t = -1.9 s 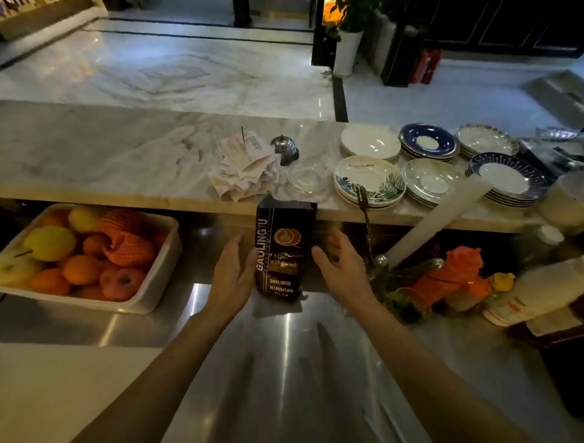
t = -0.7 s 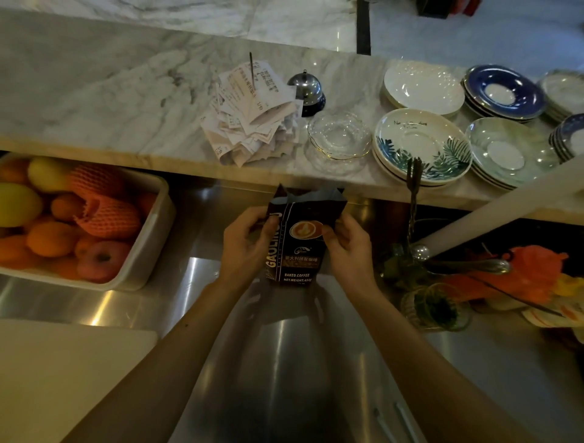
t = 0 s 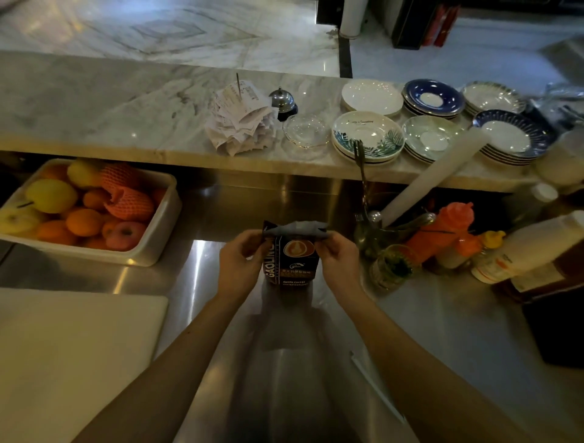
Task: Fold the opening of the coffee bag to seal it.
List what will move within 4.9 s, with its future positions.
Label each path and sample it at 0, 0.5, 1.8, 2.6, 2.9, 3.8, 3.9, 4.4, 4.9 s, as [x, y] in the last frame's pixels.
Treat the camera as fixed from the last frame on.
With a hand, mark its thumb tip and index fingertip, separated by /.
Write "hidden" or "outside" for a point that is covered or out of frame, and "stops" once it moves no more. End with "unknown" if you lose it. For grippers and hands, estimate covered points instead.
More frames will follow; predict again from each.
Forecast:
black coffee bag: [294, 254] [295, 325] [276, 384] [287, 389] [286, 389] [288, 392] [289, 392] [288, 382] [289, 376]
left hand: [267, 245]/[268, 234] [265, 310]/[266, 301] [235, 355]/[245, 355] [269, 363]/[260, 353] [268, 358]/[264, 346] [289, 358]/[291, 360] [288, 360]/[291, 361] [278, 342]/[277, 344] [282, 335]/[267, 332]
right hand: [318, 243]/[310, 236] [322, 305]/[318, 297] [320, 355]/[304, 356] [328, 359]/[315, 362] [321, 352]/[311, 346] [310, 350]/[304, 355] [311, 350]/[306, 355] [313, 339]/[310, 339] [313, 335]/[310, 338]

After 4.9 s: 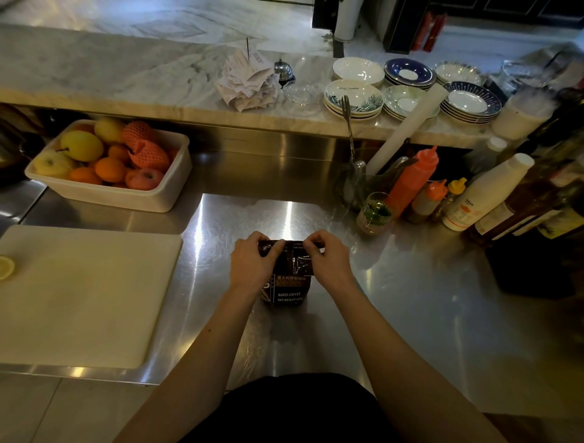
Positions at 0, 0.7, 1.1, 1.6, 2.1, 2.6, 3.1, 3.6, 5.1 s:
black coffee bag: [287, 273] [286, 272] [289, 270] [290, 269] [248, 254] [268, 256] [274, 259] [271, 261] [293, 275]
left hand: [282, 240]/[270, 242] [283, 242]/[252, 239] [279, 236]/[278, 245] [273, 237]/[281, 247] [218, 237]/[233, 247] [242, 234]/[254, 245] [256, 247]/[263, 252] [251, 248]/[242, 242] [291, 259]/[290, 259]
right hand: [307, 241]/[304, 244] [299, 246]/[312, 243] [297, 239]/[313, 243] [310, 237]/[309, 236] [311, 239]/[306, 238] [287, 232]/[284, 232] [300, 234]/[299, 235] [294, 250]/[291, 245] [318, 259]/[313, 259]

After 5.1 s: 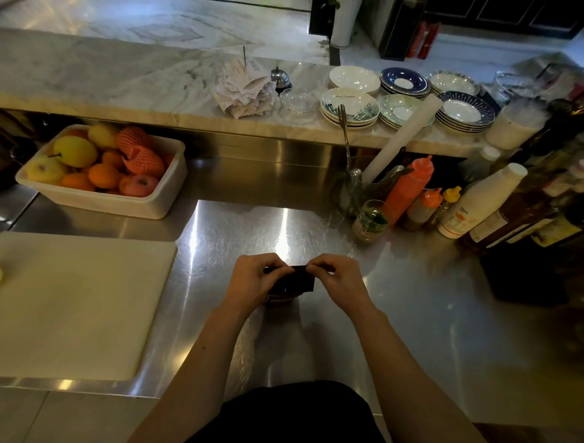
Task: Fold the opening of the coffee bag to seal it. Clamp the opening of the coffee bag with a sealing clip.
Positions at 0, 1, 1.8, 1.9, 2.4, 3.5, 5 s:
light blue sealing clip: [353, 313] [353, 313] [353, 313] [353, 313] [357, 309] [286, 270] [271, 269]
left hand: [287, 268]/[286, 268] [269, 269]/[273, 270] [266, 271]/[269, 264] [265, 270]/[268, 263] [265, 272]/[267, 265] [263, 275]/[265, 264] [262, 269]/[257, 268]
right hand: [314, 268]/[310, 268] [298, 268]/[291, 271] [334, 269]/[337, 257] [349, 289]/[354, 277] [364, 327]/[365, 326] [315, 270]/[317, 259] [303, 273]/[303, 262]

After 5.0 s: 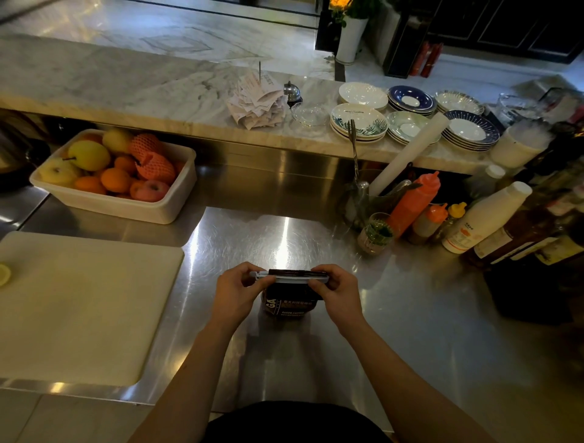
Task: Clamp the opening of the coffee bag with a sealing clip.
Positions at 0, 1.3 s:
right hand: [311, 282]/[312, 271] [299, 278]/[295, 274]

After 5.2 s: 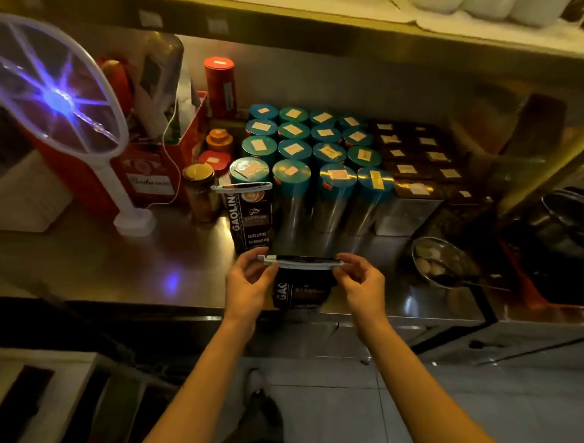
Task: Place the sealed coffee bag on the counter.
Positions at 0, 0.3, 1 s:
black coffee bag: [303, 284] [297, 242] [299, 216]
light blue sealing clip: [302, 262] [297, 225] [297, 199]
left hand: [275, 264]/[267, 249] [276, 223]/[269, 214] [280, 203]/[276, 200]
right hand: [333, 266]/[335, 254] [324, 229]/[326, 216] [320, 203]/[323, 201]

